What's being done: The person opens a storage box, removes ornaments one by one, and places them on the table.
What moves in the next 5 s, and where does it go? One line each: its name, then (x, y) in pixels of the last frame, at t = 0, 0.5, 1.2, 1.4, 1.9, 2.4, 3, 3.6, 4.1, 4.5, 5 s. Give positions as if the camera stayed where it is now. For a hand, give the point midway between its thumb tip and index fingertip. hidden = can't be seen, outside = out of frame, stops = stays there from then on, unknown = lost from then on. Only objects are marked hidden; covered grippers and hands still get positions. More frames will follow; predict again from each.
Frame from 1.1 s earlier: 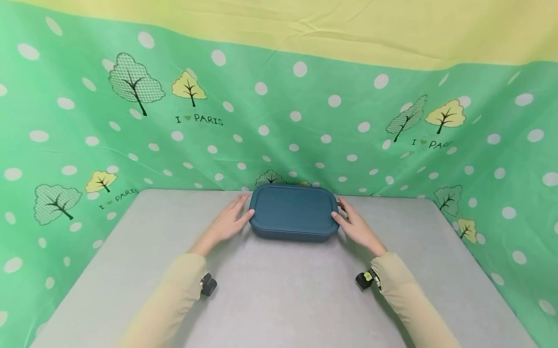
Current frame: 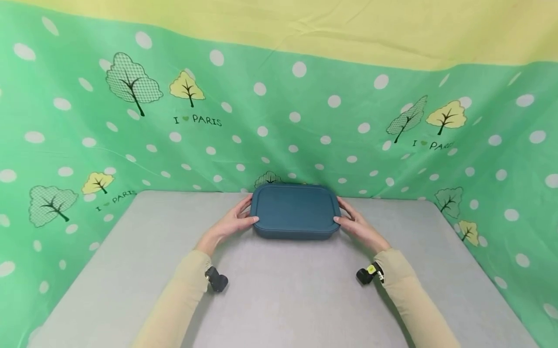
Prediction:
blue storage box lid: (296, 207) (296, 203) (297, 203) (295, 204) (274, 203) (242, 203) (213, 206) (188, 212) (190, 216) (197, 216) (201, 216)
left hand: (251, 208) (251, 205) (249, 203) (245, 204) (224, 202) (193, 204) (161, 206) (137, 210) (140, 216) (151, 214) (154, 212)
right hand: (333, 209) (335, 206) (340, 205) (338, 205) (316, 205) (284, 202) (253, 201) (229, 209) (227, 218) stops

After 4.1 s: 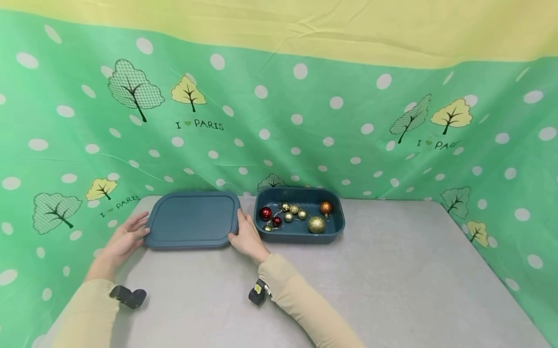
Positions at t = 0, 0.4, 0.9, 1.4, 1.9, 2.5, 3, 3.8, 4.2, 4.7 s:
left hand: (143, 222) (154, 219) (157, 217) (160, 220) (178, 219) (207, 217) (233, 220) (257, 215) stops
right hand: (230, 222) (230, 223) (228, 224) (225, 233) (248, 244) (289, 235) (312, 228) (311, 222) (310, 223) (306, 219)

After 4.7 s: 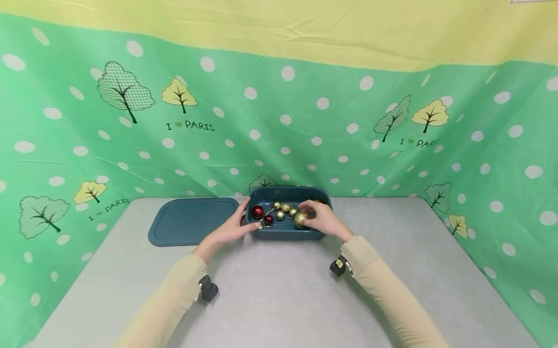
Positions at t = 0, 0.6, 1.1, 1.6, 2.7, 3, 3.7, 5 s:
large glittery gold ornament: (301, 220) (302, 214) (312, 204) (328, 197) (345, 213) stops
right hand: (296, 216) (299, 210) (311, 200) (328, 193) (345, 208) (344, 208) (349, 195) (308, 204)

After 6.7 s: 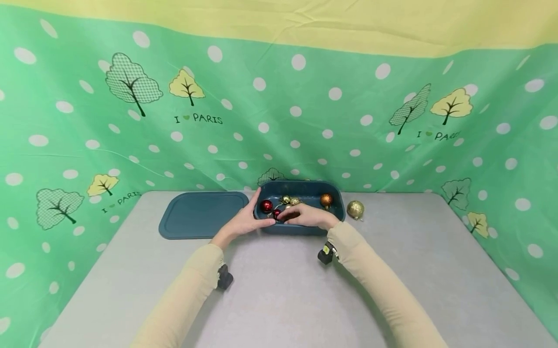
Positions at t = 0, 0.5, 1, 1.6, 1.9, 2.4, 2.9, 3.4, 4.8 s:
small shiny gold ornament: hidden hidden hidden (268, 218) (273, 213) (287, 213) (298, 216) (316, 220) (364, 213)
right hand: (278, 223) (277, 224) (266, 220) (263, 220) (268, 215) (282, 214) (294, 216) (312, 220) (363, 214)

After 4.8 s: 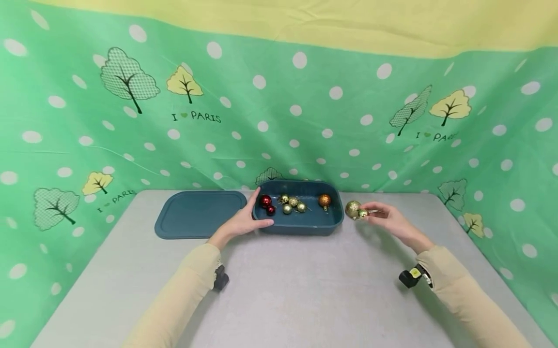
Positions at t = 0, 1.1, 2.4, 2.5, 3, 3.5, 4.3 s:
orange ornament: (324, 200) (324, 200) (324, 200) (324, 200) (324, 200) (324, 200) (309, 205)
right hand: (362, 214) (363, 216) (349, 203) (345, 202) (325, 198) (316, 195) (303, 206)

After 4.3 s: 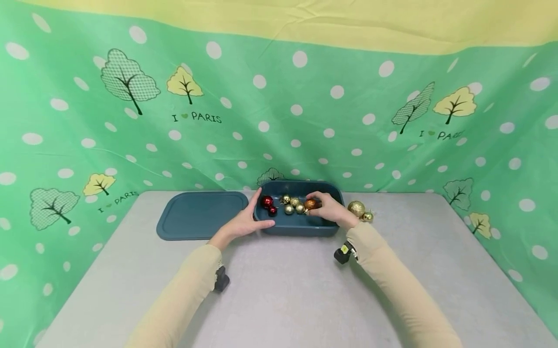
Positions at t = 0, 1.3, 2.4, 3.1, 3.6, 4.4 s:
orange ornament: (310, 205) (306, 199) (336, 206) (363, 201) (378, 202) (378, 208)
right hand: (304, 206) (302, 198) (333, 205) (362, 201) (378, 201) (377, 207)

